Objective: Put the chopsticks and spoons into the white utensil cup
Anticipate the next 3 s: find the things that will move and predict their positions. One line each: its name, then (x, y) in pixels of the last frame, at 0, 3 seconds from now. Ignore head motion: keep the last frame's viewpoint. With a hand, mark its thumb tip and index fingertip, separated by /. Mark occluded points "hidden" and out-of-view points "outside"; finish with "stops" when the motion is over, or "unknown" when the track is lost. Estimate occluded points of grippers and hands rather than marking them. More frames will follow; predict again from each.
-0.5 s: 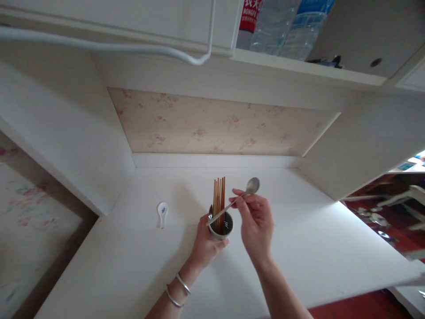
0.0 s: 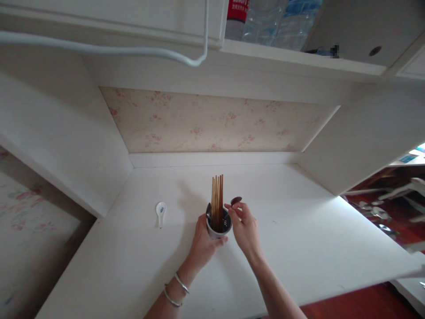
white ceramic spoon: (161, 213) (229, 217)
left hand: (225, 238)/(215, 216) (217, 213)/(215, 214)
right hand: (231, 208)/(231, 210) (218, 241)/(222, 211)

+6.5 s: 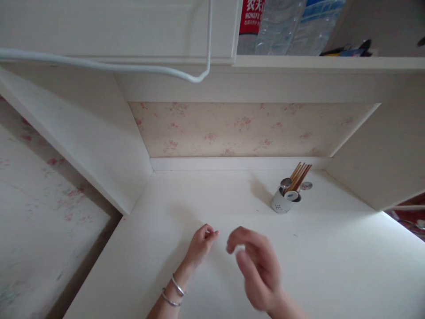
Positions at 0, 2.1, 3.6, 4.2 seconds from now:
white utensil cup: (282, 200) hidden hidden (235, 265)
bunch of wooden chopsticks: (297, 178) hidden (183, 225) (164, 210)
white ceramic spoon: (291, 195) hidden (177, 197) hidden
left hand: (218, 231)/(214, 237) (182, 212)/(190, 205) (181, 187)/(176, 185) (174, 179)/(173, 176)

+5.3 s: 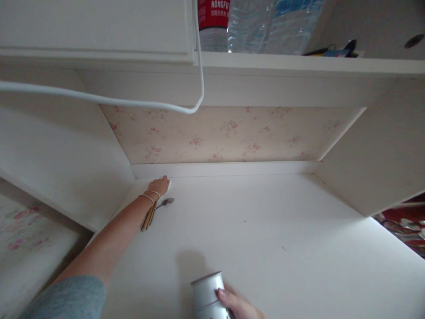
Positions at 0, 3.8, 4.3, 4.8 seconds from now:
white utensil cup: (211, 298) (200, 262) (192, 212) (187, 185)
bunch of wooden chopsticks: (149, 215) (158, 211) stops
left hand: (170, 182)/(167, 182) (150, 268)/(153, 273) unknown
right hand: (219, 293)/(202, 294) (199, 254)/(196, 235) unknown

